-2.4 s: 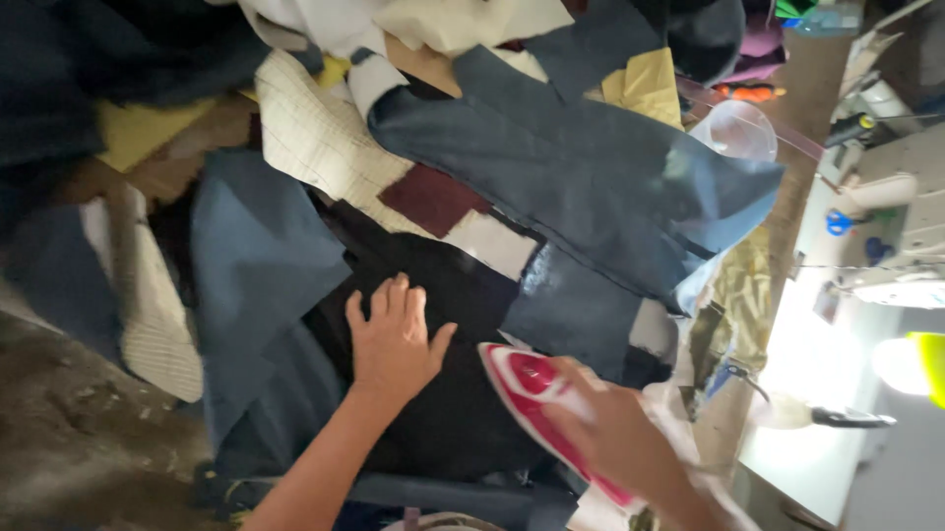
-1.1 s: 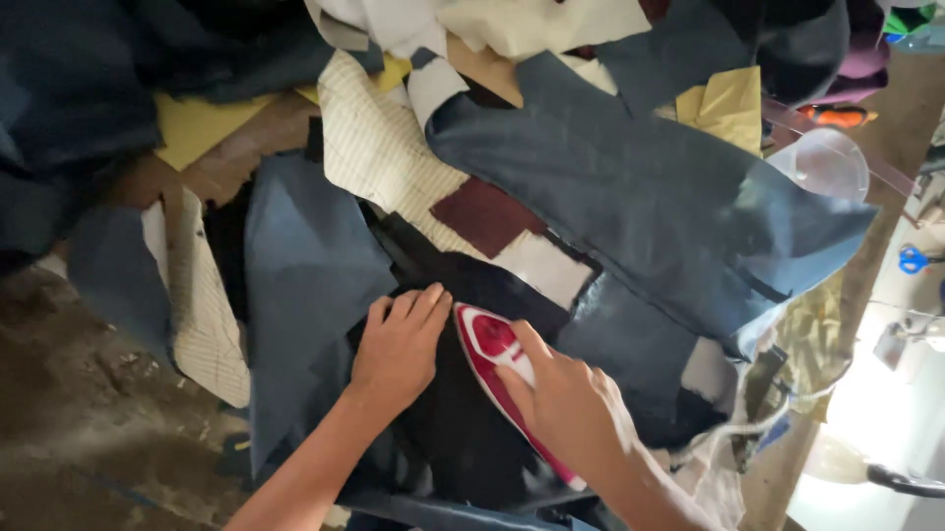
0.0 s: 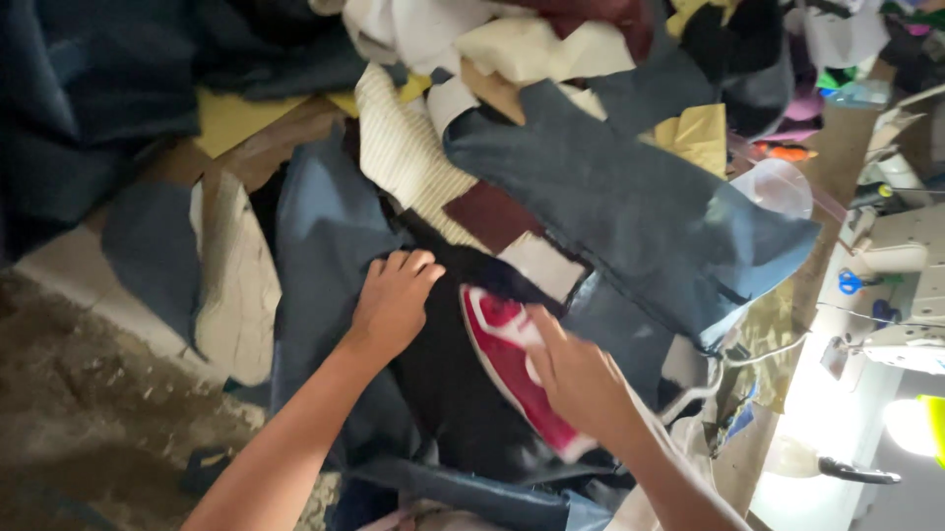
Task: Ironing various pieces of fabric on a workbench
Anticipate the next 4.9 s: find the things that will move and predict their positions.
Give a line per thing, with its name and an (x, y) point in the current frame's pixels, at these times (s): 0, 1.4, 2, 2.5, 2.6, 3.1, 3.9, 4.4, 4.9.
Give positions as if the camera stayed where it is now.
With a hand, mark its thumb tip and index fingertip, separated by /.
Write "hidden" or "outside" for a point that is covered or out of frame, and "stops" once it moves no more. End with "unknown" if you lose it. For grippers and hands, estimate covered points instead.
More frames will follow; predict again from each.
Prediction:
red and white iron: (521, 361) (508, 346) (513, 346) (504, 337) (505, 337) (494, 320) (475, 303) (464, 294) (450, 280)
black jacket with blue lining: (487, 288) (474, 261) (474, 261) (467, 255) (467, 256) (461, 248) (447, 247) (440, 244) (434, 254)
left hand: (415, 292)/(436, 275) (444, 204)/(448, 163) (446, 262)/(417, 235) (421, 256)/(402, 232) (423, 257)/(396, 234) (404, 240)/(385, 223) (392, 232)/(371, 217) (384, 220)/(373, 208) (387, 224)/(376, 214)
right hand: (536, 348)/(532, 313) (509, 337)/(520, 307) (515, 337)/(528, 306) (506, 328)/(515, 298) (506, 329)/(512, 298) (498, 315)/(503, 285) (472, 297)/(480, 272) (463, 285)/(470, 257) (447, 269)/(455, 246)

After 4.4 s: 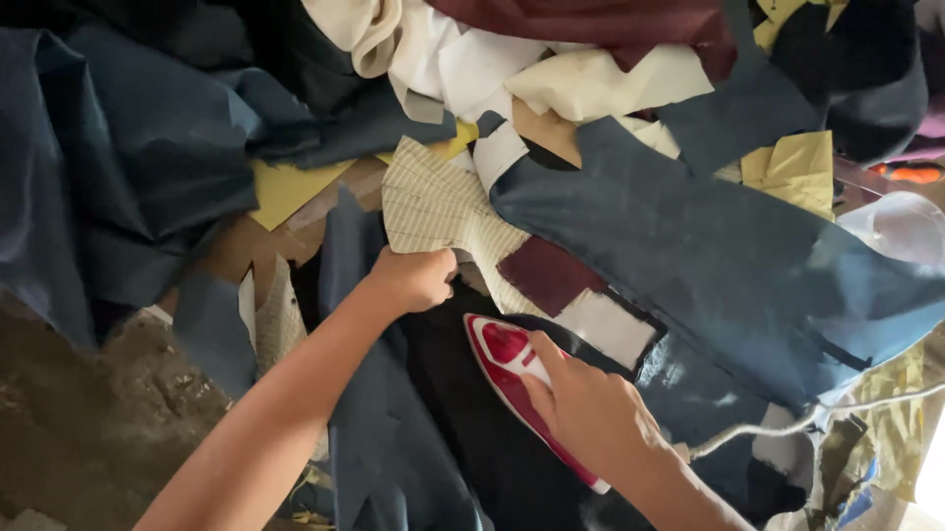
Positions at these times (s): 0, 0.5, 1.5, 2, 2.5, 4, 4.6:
red and white iron: (530, 388) (514, 371) (498, 354) (501, 368) (485, 360) (484, 357) (497, 362)
black jacket with blue lining: (502, 324) (496, 327) (497, 328) (480, 337) (476, 338) (476, 338) (493, 337)
left hand: (442, 290)/(431, 280) (445, 289)/(434, 278) (436, 265)/(446, 245) (420, 362)/(410, 340) (410, 346)/(417, 338) (442, 377)/(424, 313) (415, 292)/(378, 263)
right hand: (528, 378)/(535, 343) (510, 361)/(518, 330) (489, 342)/(506, 306) (493, 354)/(504, 323) (473, 340)/(486, 313) (471, 334)/(487, 307) (489, 338)/(500, 310)

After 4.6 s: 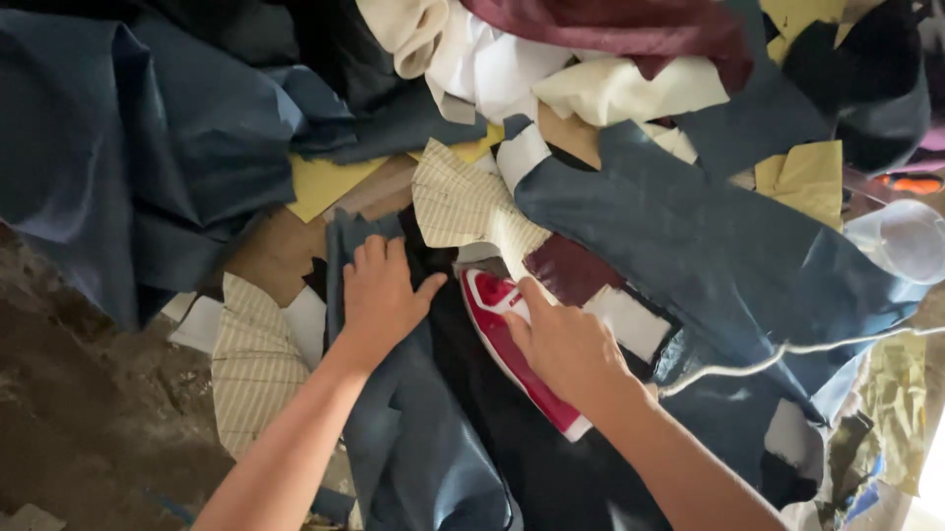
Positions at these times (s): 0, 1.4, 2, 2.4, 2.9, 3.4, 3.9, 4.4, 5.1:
red and white iron: (521, 344) (573, 398) (519, 348) (553, 368) (609, 432) (591, 413) (599, 424) (570, 379) (543, 351)
left hand: (438, 279)/(402, 251) (497, 356)/(482, 294) (432, 329)/(430, 294) (510, 296)/(493, 265) (521, 318)/(489, 265) (511, 312)/(471, 289) (494, 308)/(483, 290) (475, 294)/(457, 281) (457, 268)/(464, 268)
right hand: (515, 320)/(523, 295) (566, 380)/(586, 366) (510, 321)/(519, 299) (540, 338)/(554, 316) (603, 415)/(620, 397) (584, 396)/(603, 381) (593, 409)/(613, 390) (560, 368)/(577, 350) (535, 342)/(542, 312)

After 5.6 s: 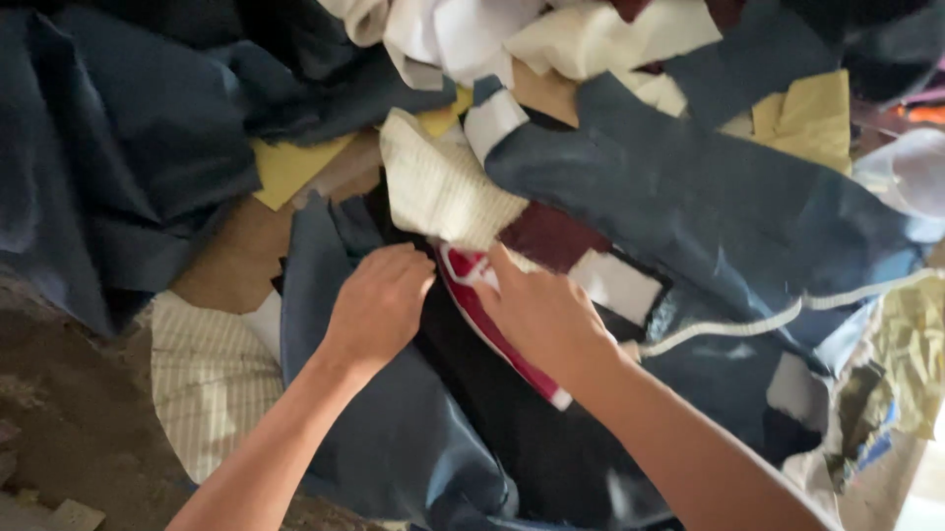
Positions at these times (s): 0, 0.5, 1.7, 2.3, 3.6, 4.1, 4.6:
red and white iron: (499, 313) (589, 394) outside outside (654, 457) outside outside
left hand: (431, 273)/(432, 264) (514, 311)/(461, 256) (547, 375)/(526, 318) outside/(640, 507) (587, 355)/(543, 316) (557, 331)/(524, 274) (545, 313)/(504, 251)
right hand: (485, 290)/(497, 263) (585, 375)/(601, 354) (698, 508)/(682, 496) outside (654, 448)/(656, 409) outside outside

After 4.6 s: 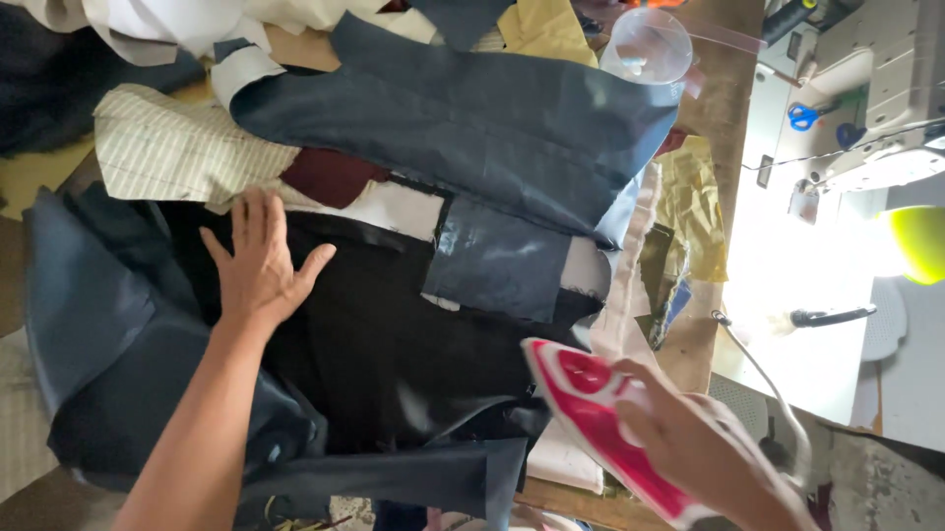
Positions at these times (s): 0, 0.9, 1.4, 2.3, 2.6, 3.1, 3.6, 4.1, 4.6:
red and white iron: (608, 420) (532, 381) (532, 377) (693, 289) (680, 289) (708, 368) (752, 385) (710, 349) (574, 401)
black jacket with blue lining: (362, 258) (362, 258) (362, 258) (351, 273) (360, 265) (392, 265) (367, 270) (354, 262) (354, 262)
left hand: (329, 248)/(272, 197) (401, 312)/(333, 260) (403, 307)/(335, 257) (507, 431)/(510, 432) (440, 346)/(440, 356) (432, 320)/(428, 347) (520, 426)/(509, 436) (495, 405)/(483, 353) (448, 383)/(432, 335)
right hand: (624, 403)/(607, 379) (517, 374)/(526, 341) (523, 371)/(528, 335) (720, 309)/(759, 274) (702, 323)/(751, 302) (721, 418)/(752, 398) (812, 496)/(805, 484) (716, 385)/(753, 368) (537, 412)/(542, 363)

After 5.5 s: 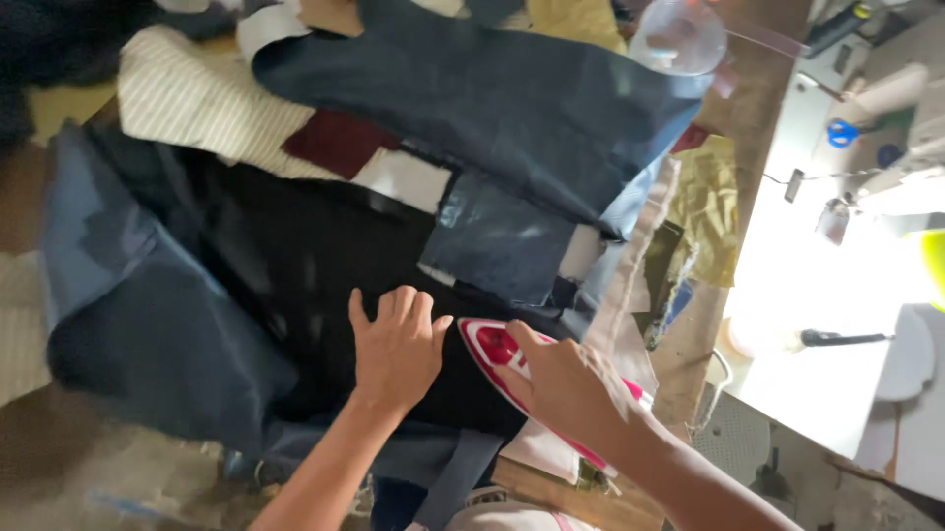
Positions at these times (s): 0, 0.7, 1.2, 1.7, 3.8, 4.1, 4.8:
red and white iron: (539, 378) (606, 431) (770, 291) (729, 240) (253, 281) stops
black jacket with blue lining: (354, 229) (354, 229) (354, 229) (341, 224) outside (290, 248) (350, 210)
left hand: (449, 319)/(423, 314) (522, 422)/(531, 338) (578, 312)/(604, 302) (561, 281)/(595, 279) unknown
right hand: (499, 368)/(517, 341) (574, 423)/(582, 382) (766, 305)/(853, 268) (707, 255)/(775, 252) unknown

